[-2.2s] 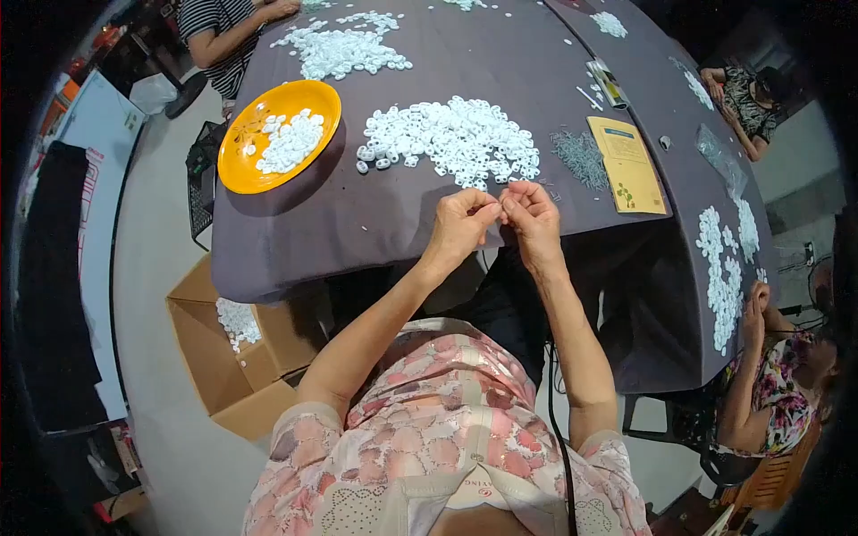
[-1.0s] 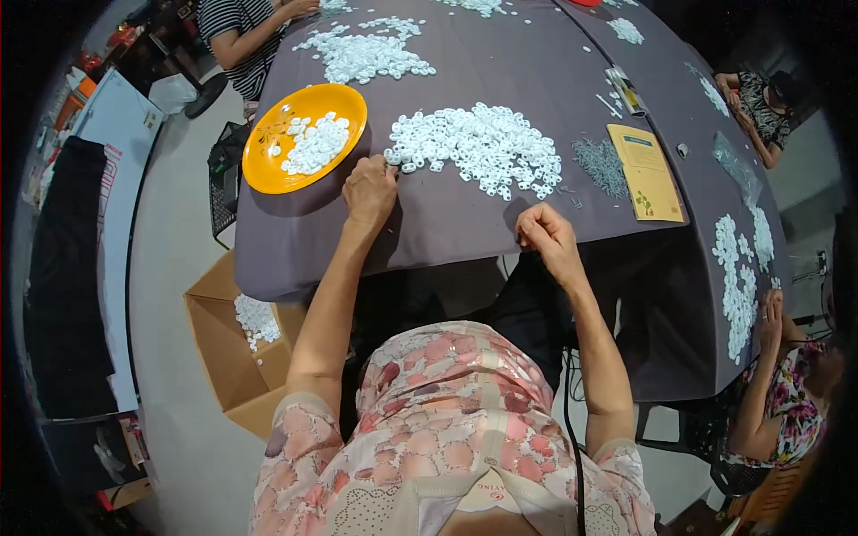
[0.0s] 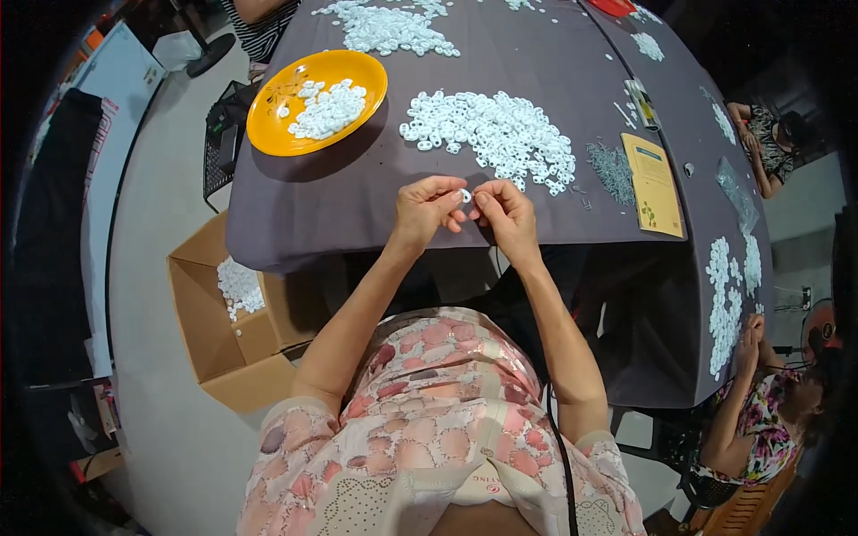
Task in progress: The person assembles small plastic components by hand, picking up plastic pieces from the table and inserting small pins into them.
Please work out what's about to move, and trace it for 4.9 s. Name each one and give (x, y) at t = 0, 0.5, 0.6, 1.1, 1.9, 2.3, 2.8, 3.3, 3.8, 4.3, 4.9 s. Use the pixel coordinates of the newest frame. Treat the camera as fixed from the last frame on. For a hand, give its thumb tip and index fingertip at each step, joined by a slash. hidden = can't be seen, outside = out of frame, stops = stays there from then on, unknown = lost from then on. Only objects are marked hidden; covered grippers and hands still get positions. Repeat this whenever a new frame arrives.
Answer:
white plastic piece: (465, 196) (469, 194) (468, 194) (467, 204) (518, 185) (516, 206) (516, 207) (516, 207) (508, 221) (497, 218) (497, 219)
left hand: (460, 193)/(463, 185) (462, 192)/(465, 192) (462, 194)/(465, 192) (462, 207)/(462, 198) (511, 185)/(514, 179) (508, 208)/(507, 205) (493, 182)/(496, 178) (506, 200)/(508, 197) (502, 219)/(507, 218) (493, 216)/(497, 221) (492, 218)/(497, 223)
right hand: (480, 194)/(476, 195) (481, 195)/(477, 198) (481, 196)/(476, 199) (509, 196)/(504, 197) (544, 198)/(540, 202) (528, 205)/(523, 207) (521, 202)/(515, 204) (530, 201)/(524, 200) (511, 213)/(509, 211) (511, 214)/(507, 214) (506, 218)/(501, 219)

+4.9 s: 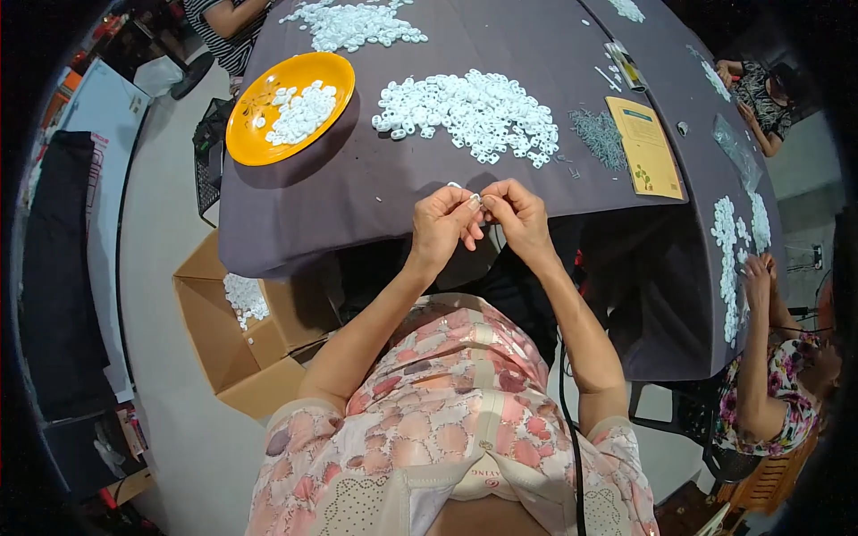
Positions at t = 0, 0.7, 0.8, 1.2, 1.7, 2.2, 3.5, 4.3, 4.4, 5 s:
white plastic piece: (476, 198) (477, 202) (477, 202) (477, 204) (459, 190) (441, 176) (451, 178) stops
small metal pin: (481, 198) (485, 201) (485, 201) (481, 204) hidden hidden (454, 174) hidden hidden hidden
left hand: (474, 198)/(480, 203) (476, 203)/(482, 203) (475, 203)/(482, 204) (477, 205)/(483, 205) (445, 177)/(449, 181) (437, 174)/(442, 177) (446, 176)/(451, 179) stops
right hand: (488, 196)/(484, 199) (492, 201)/(486, 194) (492, 201)/(486, 195) (491, 204)/(486, 205) (484, 198)/(477, 192) (459, 192)/(465, 185) (465, 174)/(461, 161) (462, 173)/(458, 163) (460, 175)/(455, 166) (459, 179)/(456, 165)

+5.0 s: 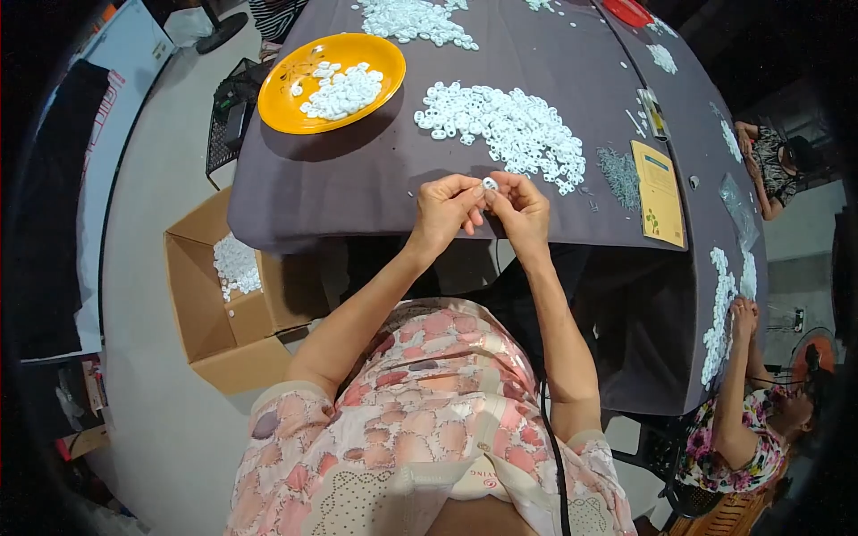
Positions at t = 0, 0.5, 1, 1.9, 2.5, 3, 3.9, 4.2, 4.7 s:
white plastic piece: (487, 186) (502, 204) (502, 204) hidden hidden (498, 203) (487, 191) (431, 166) hidden
white plastic piece: (491, 184) (505, 205) (504, 204) hidden hidden (501, 203) (489, 191) (432, 166) hidden
left hand: (479, 186)/(486, 188) (492, 201)/(495, 192) (493, 202)/(495, 198) (494, 203)/(493, 201) (493, 206)/(487, 205) (493, 205)/(487, 204) (483, 192)/(481, 195) (429, 168)/(424, 171) (349, 90)/(341, 93)
right hand: (490, 190)/(490, 177) (511, 211)/(508, 198) (508, 210)/(507, 199) (508, 211)/(506, 201) (506, 212)/(505, 207) (562, 210)/(560, 201) (578, 194)/(578, 191) (563, 202)/(566, 198) (562, 201)/(562, 194)

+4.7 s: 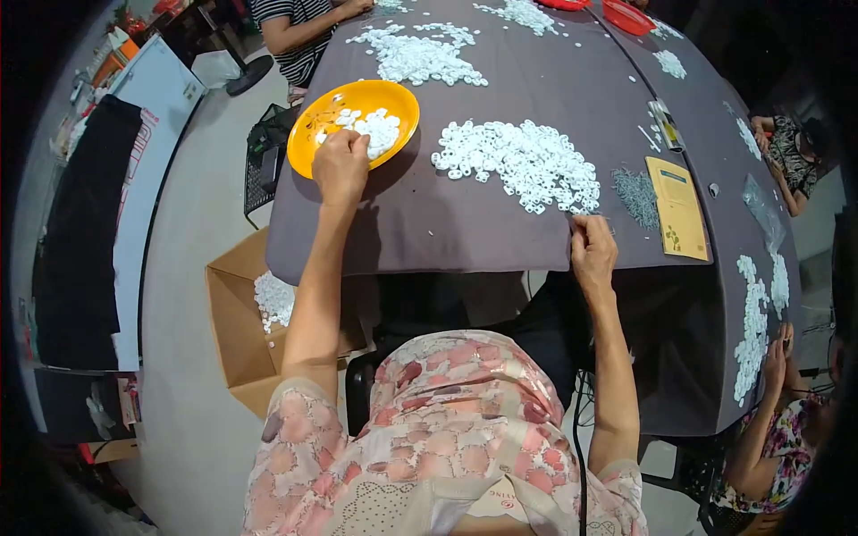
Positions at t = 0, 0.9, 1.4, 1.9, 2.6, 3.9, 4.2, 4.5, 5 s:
white plastic piece: hidden hidden (479, 187) (500, 225) hidden (495, 230) stops
left hand: (368, 138)/(362, 141) (483, 191)/(481, 184) (475, 187)/(474, 188) (495, 224)/(500, 223) (497, 233)/(502, 232) (491, 227)/(495, 228) (495, 233)/(499, 232) (495, 229)/(498, 228) (494, 226)/(498, 226)
right hand: (580, 228)/(579, 221) (579, 230)/(578, 222) (580, 231)/(579, 223) (533, 236)/(528, 232) (504, 229)/(502, 226) (510, 238)/(503, 228) (511, 240)/(504, 230) (509, 236)/(506, 225) (507, 231)/(504, 230)

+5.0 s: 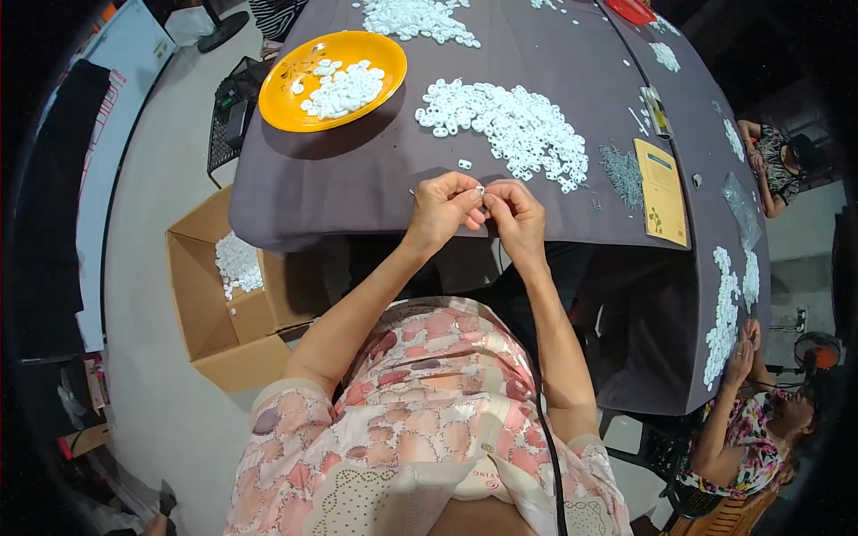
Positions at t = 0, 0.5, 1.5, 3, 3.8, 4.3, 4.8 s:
right hand: (491, 195)/(488, 194) (489, 196)/(489, 201) (454, 141)/(449, 132) (484, 181)/(484, 174) (479, 185)/(480, 175) (476, 188)/(475, 179) (484, 185)/(479, 175)

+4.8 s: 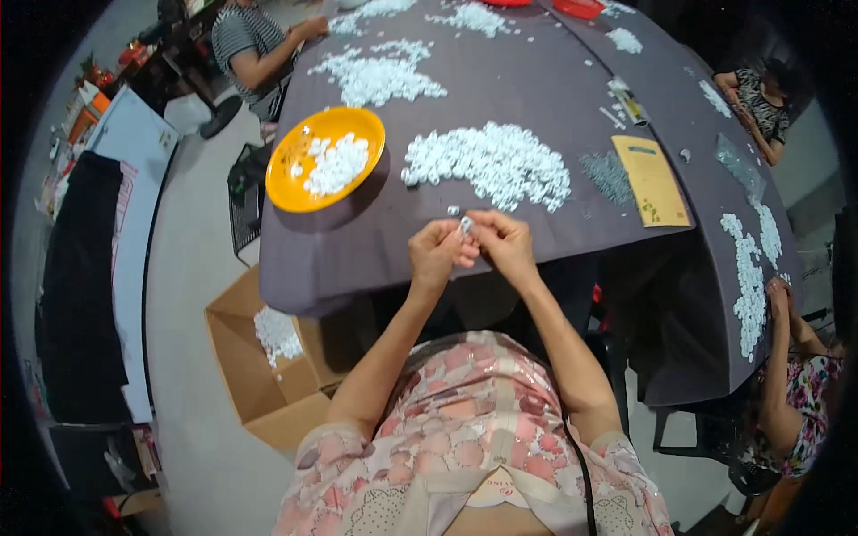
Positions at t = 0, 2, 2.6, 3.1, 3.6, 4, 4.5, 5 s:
white plastic piece: (464, 229) (464, 229) (464, 229) (464, 230) (464, 230) (467, 230) (471, 228) (483, 234)
white plastic piece: (466, 222) (480, 217) (479, 220) (475, 224) (475, 223) (470, 226) (473, 226) (484, 234)
left hand: (459, 228)/(465, 225) (463, 229)/(465, 232) (465, 229)/(466, 230) (465, 230)/(466, 231) (465, 230)/(468, 234) (463, 229)/(469, 231) (464, 230)/(468, 229) (475, 236)/(475, 224)
right hand: (474, 226)/(468, 218) (482, 221)/(477, 210) (481, 222)/(472, 212) (479, 225)/(471, 217) (477, 225)/(470, 217) (476, 227)/(471, 220) (474, 231)/(470, 221) (495, 236)/(492, 228)

